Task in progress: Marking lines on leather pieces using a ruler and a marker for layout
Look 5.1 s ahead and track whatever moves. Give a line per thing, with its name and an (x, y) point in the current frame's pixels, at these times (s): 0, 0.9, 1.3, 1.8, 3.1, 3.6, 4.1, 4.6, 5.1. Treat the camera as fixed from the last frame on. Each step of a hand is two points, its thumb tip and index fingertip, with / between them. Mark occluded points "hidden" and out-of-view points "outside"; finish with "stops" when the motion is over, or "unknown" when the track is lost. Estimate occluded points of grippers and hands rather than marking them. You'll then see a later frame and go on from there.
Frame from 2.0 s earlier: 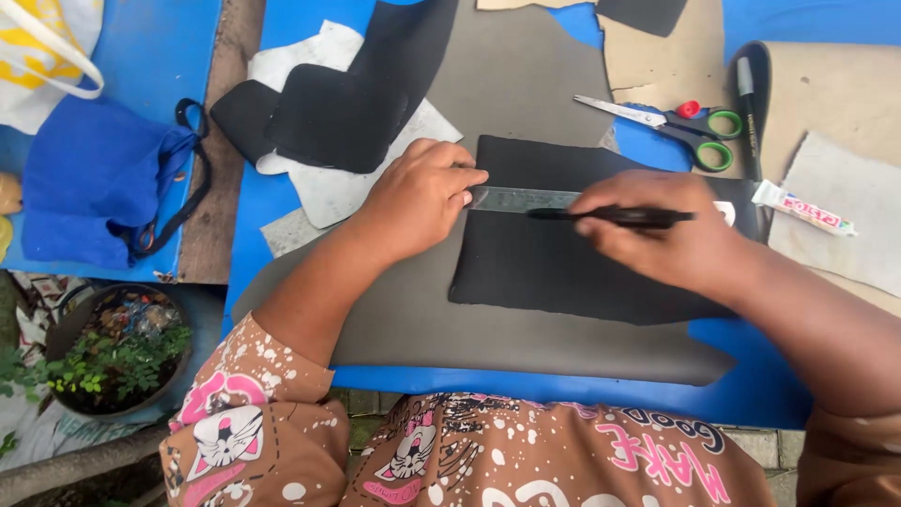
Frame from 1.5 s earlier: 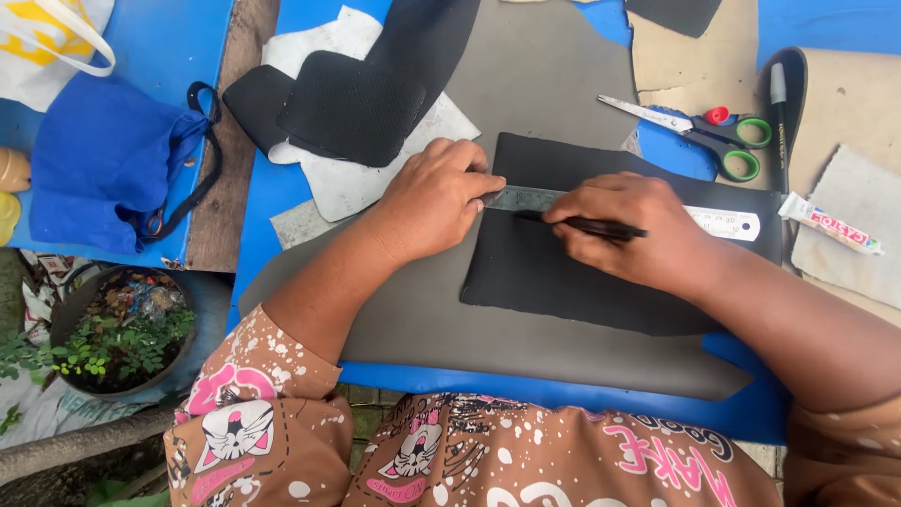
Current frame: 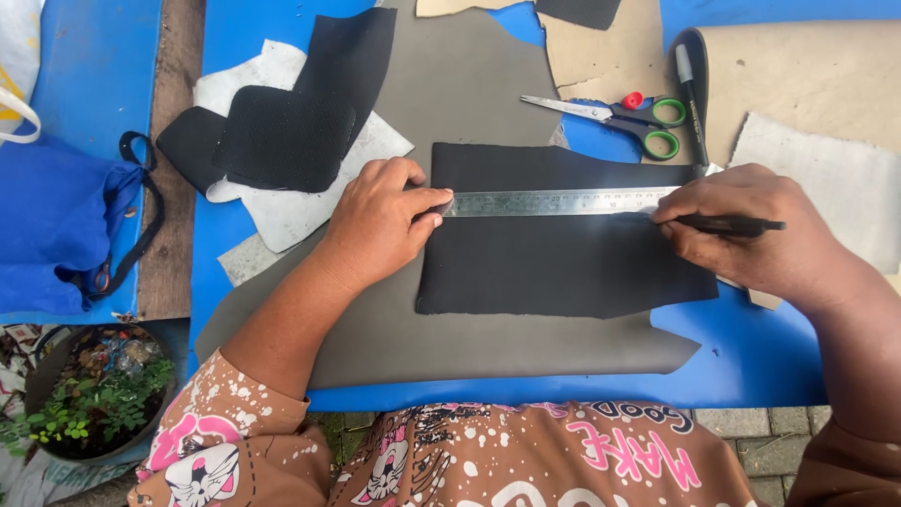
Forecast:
steel ruler: (535, 203) (531, 200) (523, 205) (516, 205) (526, 209) (525, 206) (523, 203) stops
black marker pen: (710, 223) (801, 199) (562, 164) (526, 163) (765, 156) (728, 168) (502, 215) (528, 212) (587, 210)
left hand: (430, 214)/(447, 198) (429, 215)/(447, 199) (512, 311)/(512, 236) (506, 314)/(508, 241) (504, 312)/(506, 239) (453, 240)/(467, 199) (410, 210)/(419, 200) (424, 214)/(434, 195) (439, 227)/(437, 194)
right hand: (665, 233)/(658, 219) (750, 202)/(738, 186) (536, 181)/(530, 171) (501, 179)/(495, 170) (737, 169)/(722, 171) (684, 182)/(681, 174) (474, 223)/(468, 215) (500, 216)/(493, 215) (559, 215)/(551, 215)

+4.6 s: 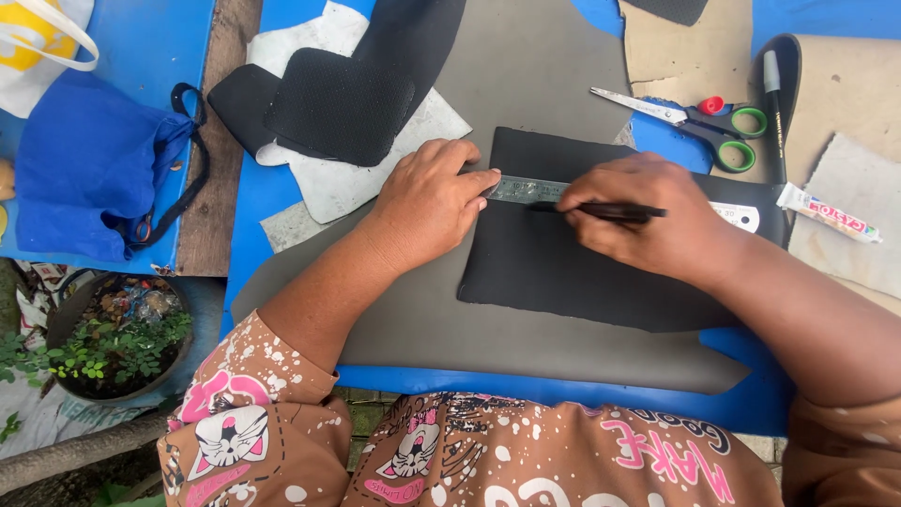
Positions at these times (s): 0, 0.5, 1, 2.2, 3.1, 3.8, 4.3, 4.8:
black marker pen: (598, 210) (663, 214) (746, 222) (751, 184) (676, 160) (770, 175) (877, 193) (817, 193)
left hand: (476, 200)/(488, 180) (489, 214)/(493, 180) (489, 213)/(493, 179) (546, 287)/(551, 220) (547, 307)/(555, 235) (546, 303)/(557, 233) (546, 301)/(559, 232) (487, 182)/(507, 178)
right hand: (567, 211)/(560, 209) (631, 217)/(622, 215) (705, 232)/(697, 222) (700, 197)/(700, 182) (637, 172)/(634, 173) (727, 185)/(720, 180) (824, 193)/(819, 195) (772, 198)/(770, 193)

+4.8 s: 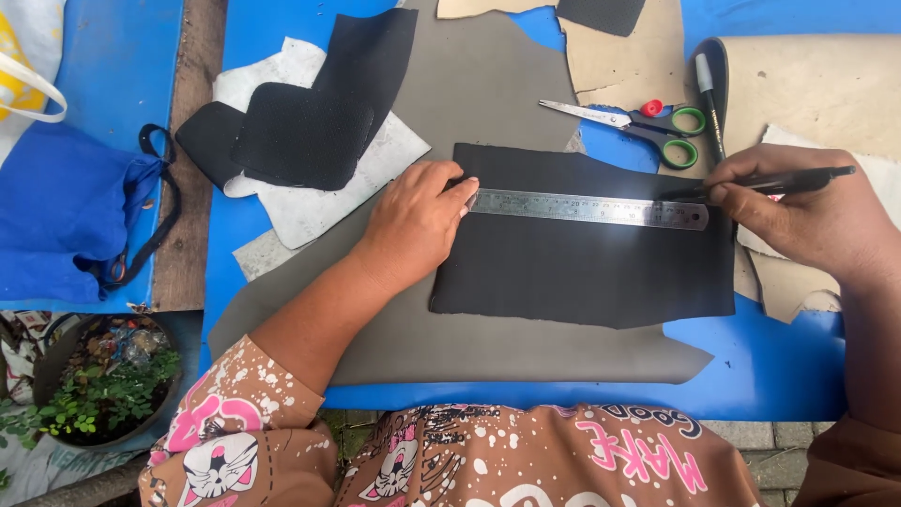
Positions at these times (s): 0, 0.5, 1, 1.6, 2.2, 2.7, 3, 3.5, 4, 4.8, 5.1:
steel ruler: (546, 206) (539, 206) (542, 203) (536, 202) (545, 199) (546, 195) (546, 196) (542, 212) (545, 222) stops
black marker pen: (757, 183) (558, 213) (513, 221) (622, 218) (735, 208) (807, 195) (766, 168) (759, 169) (534, 178) (587, 185) (667, 186)
left hand: (451, 196)/(470, 191) (439, 210)/(448, 189) (438, 208)/(447, 189) (449, 206)/(462, 191) (448, 201)/(463, 188) (447, 197)/(462, 183) (471, 217)/(489, 201) (490, 246)/(490, 214) (516, 309)/(507, 240) (528, 307)/(510, 236) (527, 305)/(510, 236)
right hand: (718, 191)/(716, 186) (526, 219)/(523, 216) (476, 224)/(478, 222) (590, 229)/(583, 218) (693, 222)/(688, 212) (761, 208)/(756, 204) (717, 176)/(721, 174) (708, 179)/(708, 169) (507, 190)/(506, 177) (557, 194)/(552, 196) (628, 195)/(622, 193)

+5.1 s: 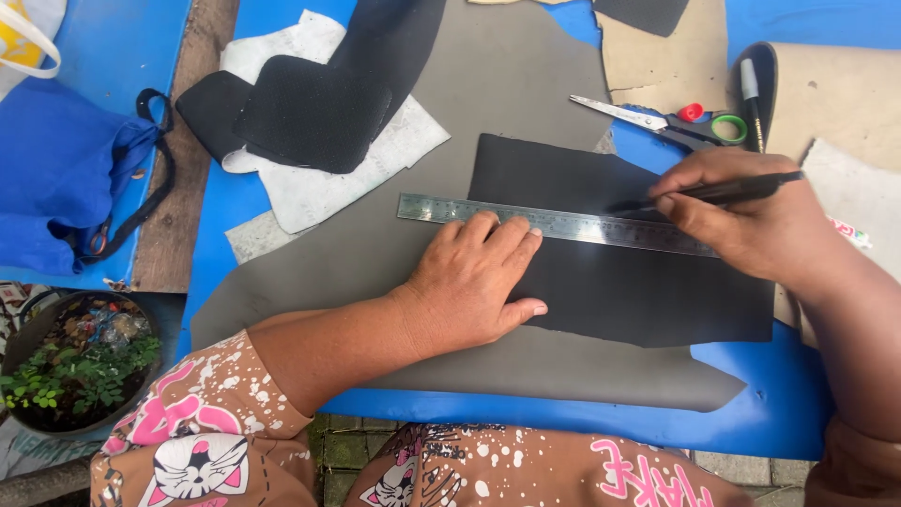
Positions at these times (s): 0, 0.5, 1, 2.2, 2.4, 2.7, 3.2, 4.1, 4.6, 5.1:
black marker pen: (705, 192) (771, 178) (833, 183) (685, 171) (668, 169) (735, 176) (764, 178) (809, 166) (774, 175) (610, 234)
left hand: (542, 312)/(530, 235) (538, 306)/(532, 231) (536, 306)/(532, 233) (542, 314)/(525, 234) (539, 314)/(528, 235) (538, 314)/(528, 237) (538, 315)/(527, 235) (538, 314)/(526, 238) (471, 216)/(480, 191) (455, 197)/(477, 200)
right hand: (661, 199)/(654, 197) (729, 194)/(720, 191) (790, 200)/(782, 199) (647, 186)/(642, 184) (632, 179)/(625, 173) (694, 190)/(687, 186) (727, 194)/(713, 189) (777, 180)/(761, 175) (729, 203)/(710, 183) (589, 255)/(572, 234)

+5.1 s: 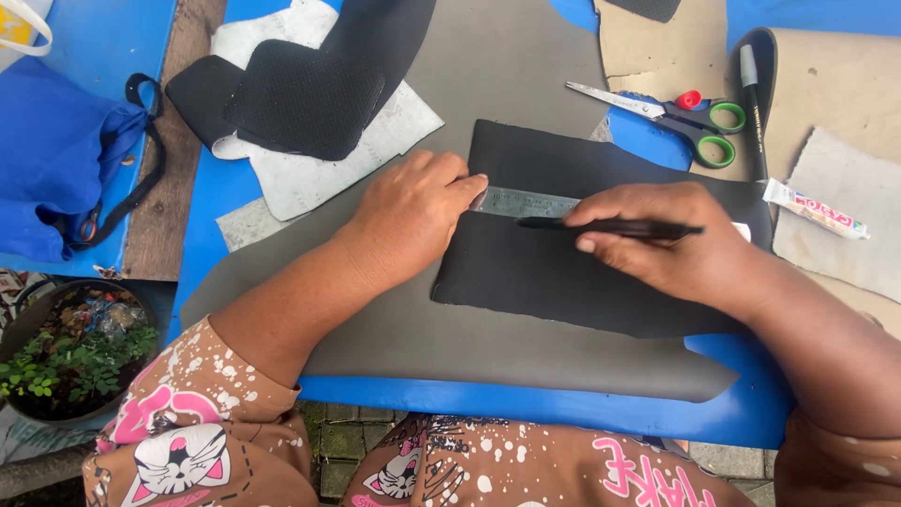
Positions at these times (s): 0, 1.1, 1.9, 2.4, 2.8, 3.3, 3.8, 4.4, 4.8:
black marker pen: (611, 227) (711, 229) (841, 203) (614, 159) (564, 155) (765, 139) (728, 174) (705, 161) (724, 172)
left hand: (454, 188)/(476, 191) (466, 188)/(485, 186) (454, 187)/(484, 192) (529, 315)/(537, 241) (533, 311)/(537, 241) (524, 297)/(543, 226) (497, 257)/(514, 209) (458, 205)/(485, 187) (458, 209)/(487, 194)
right hand: (589, 248)/(573, 226) (676, 249)/(654, 237) (803, 210)/(781, 222) (585, 168)/(573, 163) (534, 172)/(526, 165) (721, 137)/(711, 140) (687, 190)/(677, 185) (669, 170)/(659, 159) (687, 186)/(678, 192)

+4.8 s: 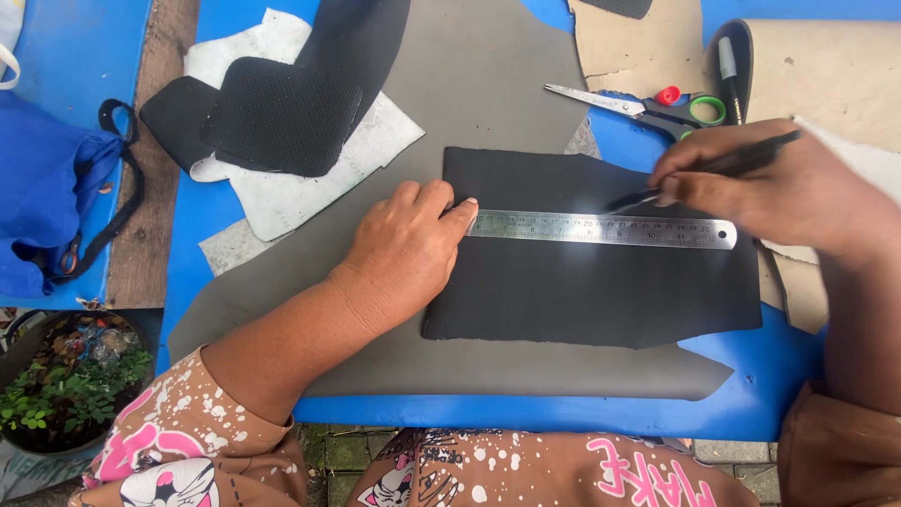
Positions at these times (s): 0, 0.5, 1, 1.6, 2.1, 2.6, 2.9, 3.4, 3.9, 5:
steel ruler: (558, 227) (559, 227) (562, 226) (557, 228) (556, 235) (507, 245) (506, 241) (514, 227) (512, 229) (522, 233)
black marker pen: (703, 172) (747, 166) (765, 169) (742, 174) (746, 163) (618, 178) (575, 181) (486, 185) (506, 186) (671, 191)
long black leather panel: (593, 249) (593, 249) (593, 249) (593, 249) (596, 257) (545, 248) stops
left hand: (440, 222)/(469, 205) (444, 220)/(478, 206) (458, 218)/(475, 209) (510, 262)/(497, 172) (452, 208)/(482, 145) (447, 247)/(454, 196) (466, 251)/(463, 229) (412, 232)/(407, 219) (407, 235)/(403, 220) (414, 233)/(407, 223)
right hand: (667, 187)/(658, 193) (705, 180)/(696, 185) (727, 188)/(710, 178) (704, 184)/(694, 179) (696, 173)/(684, 166) (587, 187)/(577, 178) (543, 193)/(536, 181) (461, 197)/(456, 193) (485, 196)/(478, 192) (636, 203)/(622, 207)

